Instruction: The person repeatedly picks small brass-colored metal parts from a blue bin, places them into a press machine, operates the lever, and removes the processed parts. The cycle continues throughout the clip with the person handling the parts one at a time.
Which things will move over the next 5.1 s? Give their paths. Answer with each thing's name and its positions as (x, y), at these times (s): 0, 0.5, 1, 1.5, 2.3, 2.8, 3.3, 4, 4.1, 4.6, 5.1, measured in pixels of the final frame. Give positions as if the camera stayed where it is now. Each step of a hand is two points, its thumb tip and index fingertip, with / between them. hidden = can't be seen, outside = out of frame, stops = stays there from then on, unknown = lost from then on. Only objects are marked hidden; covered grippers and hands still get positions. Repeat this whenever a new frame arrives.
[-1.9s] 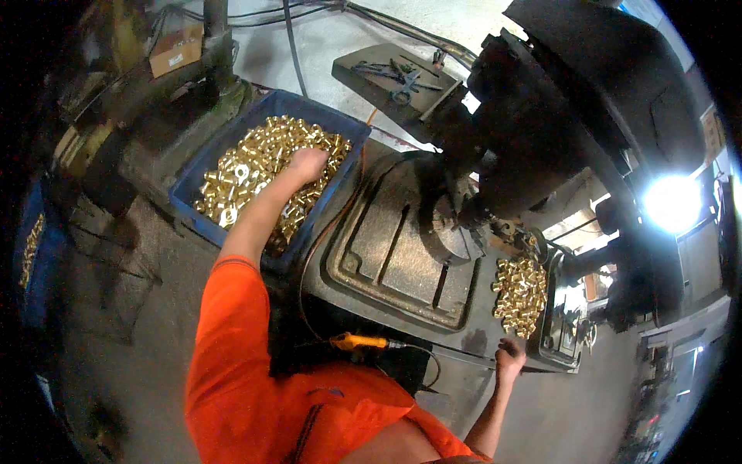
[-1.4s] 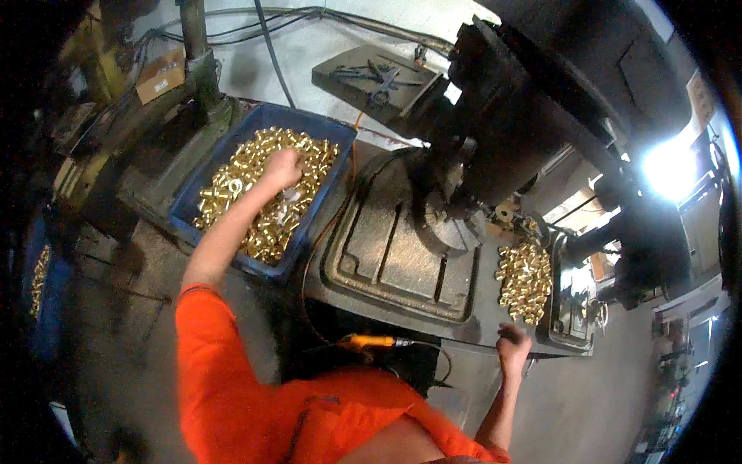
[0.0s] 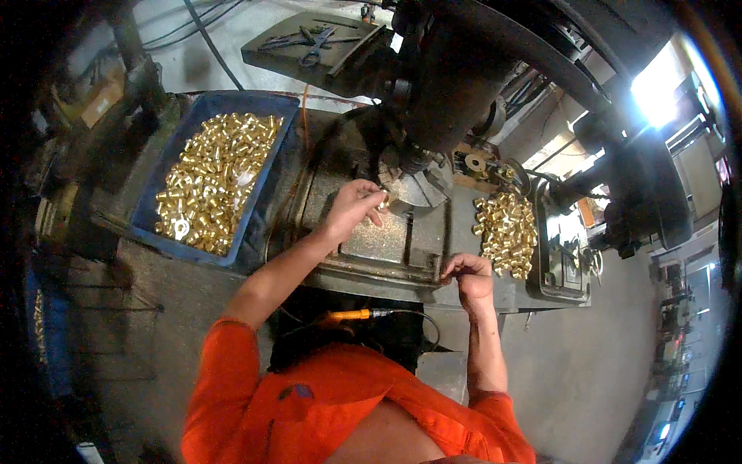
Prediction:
press feed lever: (519, 84) (525, 88) (530, 161) (536, 168) (522, 187) (515, 83) stops
small brass fitting: (383, 200) (385, 194) (388, 193) (385, 191) (387, 191) (415, 236) (491, 276) hidden hidden hidden hidden
small brass fitting: hidden hidden hidden hidden hidden hidden hidden hidden hidden (256, 178) (344, 242)
left hand: (383, 196)/(382, 196) (387, 183)/(381, 185) (389, 186)/(382, 185) (382, 183)/(379, 184) (383, 199)/(387, 189) (409, 242)/(419, 225) (383, 255)/(394, 235) (244, 188)/(245, 181) (251, 192)/(251, 183) (245, 185)/(243, 179) (330, 251)/(339, 229)
right hand: (459, 281)/(446, 272) (562, 101)/(561, 89) (602, 251)/(591, 254) (605, 228)/(585, 237) (549, 259)/(547, 277) (444, 288)/(451, 253) (489, 287)/(486, 275) (512, 281)/(513, 274) (513, 284)/(514, 276) (509, 287)/(507, 278) (397, 291)/(370, 281)

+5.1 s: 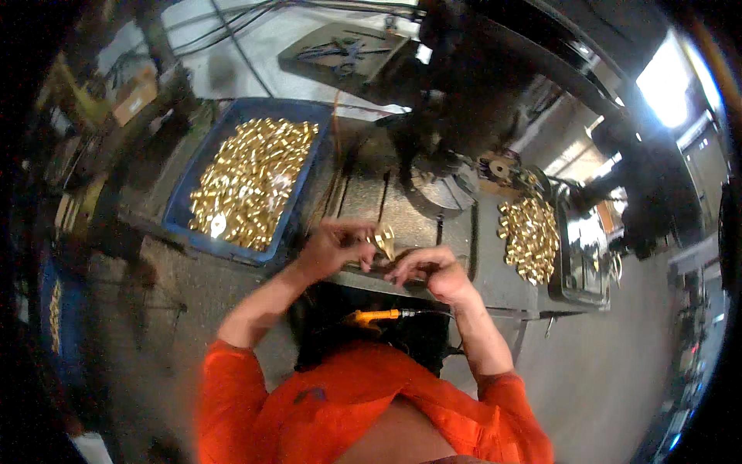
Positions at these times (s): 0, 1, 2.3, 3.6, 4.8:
press feed lever: (535, 93) (535, 93) (545, 169) (539, 93) (539, 93)
small brass fitting: (383, 240) (418, 194) (417, 196) (450, 239) hidden
left hand: (369, 248)/(378, 228) (416, 190)/(411, 191) (415, 187)/(413, 189) (437, 242)/(451, 227) (277, 191)/(276, 182)
right hand: (431, 286)/(406, 276) (501, 274)/(491, 263) (597, 236)/(589, 248) (460, 280)/(462, 249) (516, 280)/(520, 268)

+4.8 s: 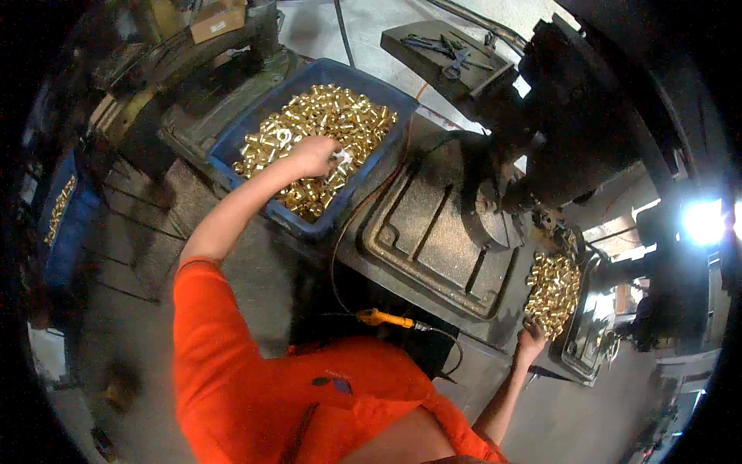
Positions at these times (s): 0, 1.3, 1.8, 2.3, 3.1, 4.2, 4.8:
press feed lever: (619, 169) (619, 169) (619, 169) (619, 169) (635, 194) (595, 249) (630, 219)
small brass fitting: hidden (423, 255) (445, 304) (472, 224) (473, 218) (471, 220) (478, 210)
left hand: (337, 163)/(338, 153) (408, 253)/(419, 252) (440, 289)/(446, 302) (474, 220)/(469, 224) (475, 213)/(466, 214) (475, 211)/(468, 212) (474, 226)/(480, 215)
right hand: (526, 329)/(533, 319) (457, 314)/(448, 298) (466, 325)/(457, 317) (504, 324)/(497, 307) (689, 225)/(691, 212) (590, 337)/(586, 339) (683, 263)/(676, 269)

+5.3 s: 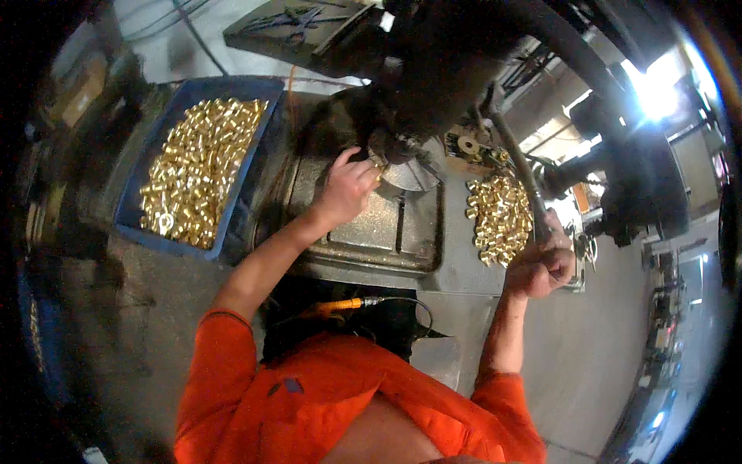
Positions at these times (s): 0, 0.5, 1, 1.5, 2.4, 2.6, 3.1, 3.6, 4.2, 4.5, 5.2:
press feed lever: (519, 162) (516, 65) (516, 65) (516, 65) (516, 65) (516, 65) (516, 65) (516, 65) (537, 64) (530, 145) (556, 103)
small brass fitting: (378, 169) (410, 231) (501, 241) hidden hidden hidden hidden hidden hidden hidden hidden
small brass fitting: hidden hidden hidden hidden (320, 251) (352, 289) (372, 271) (374, 180) (378, 174) (376, 173) (370, 167)
left hand: (376, 184)/(376, 174) (400, 235)/(410, 222) (340, 209)/(347, 188) (218, 170)/(218, 161) (310, 228)/(305, 252) (357, 267)/(349, 293) (370, 257)/(372, 259) (374, 164)/(370, 169) (374, 161)/(367, 164) (374, 163)/(368, 165) (374, 172)/(369, 161)
right hand: (548, 244)/(548, 264) (407, 265)/(409, 238) (491, 245)/(495, 239) (497, 250)/(498, 241) (377, 288)/(359, 273) (381, 308)/(366, 306) (409, 290)/(390, 284) (452, 277)/(432, 262) (606, 51)/(602, 43) (598, 244)/(588, 238) (641, 119)/(629, 121)

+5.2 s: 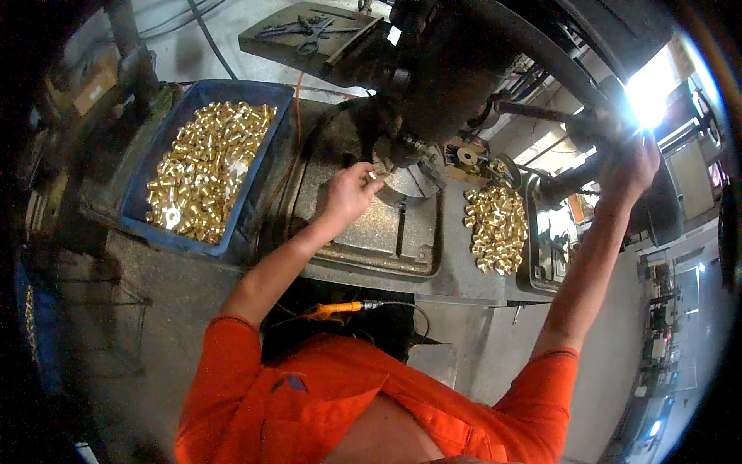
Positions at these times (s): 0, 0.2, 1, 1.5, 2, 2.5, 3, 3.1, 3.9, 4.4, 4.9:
press feed lever: (547, 115) (544, 111) (533, 87) (526, 73) stops
small brass fitting: (373, 175) (380, 174) (372, 179) (340, 199) (335, 210) (341, 219) (343, 219) (340, 222) (398, 294) (434, 280) hidden
left hand: (377, 180)/(372, 169) (375, 189)/(378, 176) (368, 183)/(375, 172) (341, 206)/(344, 187) (338, 213)/(345, 194) (342, 225)/(350, 205) (339, 226)/(348, 209) (336, 229)/(344, 213) (385, 300)/(396, 294) (361, 273)/(374, 254) (203, 195)/(204, 182)
right hand: (627, 127)/(617, 129) (626, 119)/(616, 119) (553, 305)/(565, 272) (620, 435)/(566, 457) (622, 442)/(573, 463) (630, 424)/(579, 456) (630, 417)/(566, 451) (623, 423)/(558, 453) (408, 316)/(401, 306) (458, 297)/(445, 287) (519, 255)/(520, 251)

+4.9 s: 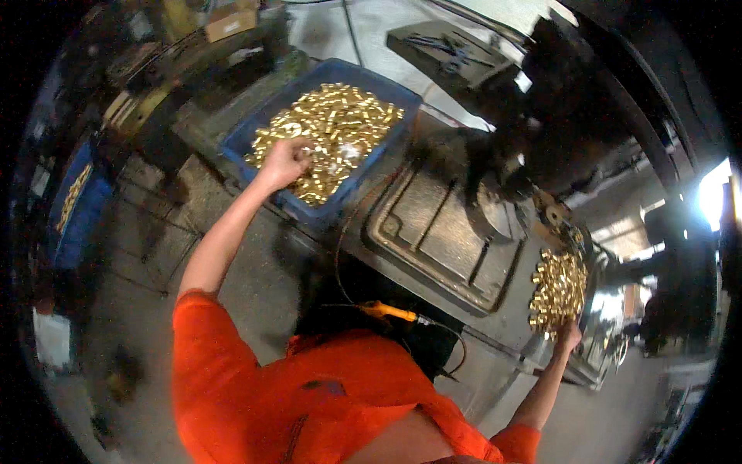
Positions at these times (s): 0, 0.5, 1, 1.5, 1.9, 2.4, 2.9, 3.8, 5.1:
press feed lever: (626, 151) (626, 151) (626, 151) (626, 151) (626, 151) (626, 151) (626, 151) (593, 229) (609, 171)
small brass fitting: hidden hidden (347, 152) (433, 279) (463, 294) (471, 219) (474, 210) (474, 210) (481, 218)
left hand: (311, 159)/(316, 149) (334, 157)/(339, 151) (332, 153)/(336, 151) (421, 276)/(435, 271) (453, 285)/(464, 291) (473, 212)/(470, 216) (475, 202)/(470, 202) (477, 199)/(471, 200) (476, 228)/(487, 219)
right hand: (566, 323)/(568, 320) (546, 337)/(560, 318) (535, 349)/(542, 325) (455, 308)/(439, 294) (485, 317)/(475, 308) (504, 307)/(499, 299) (634, 191)/(629, 185) (596, 318)/(592, 324) (552, 303)/(578, 279)

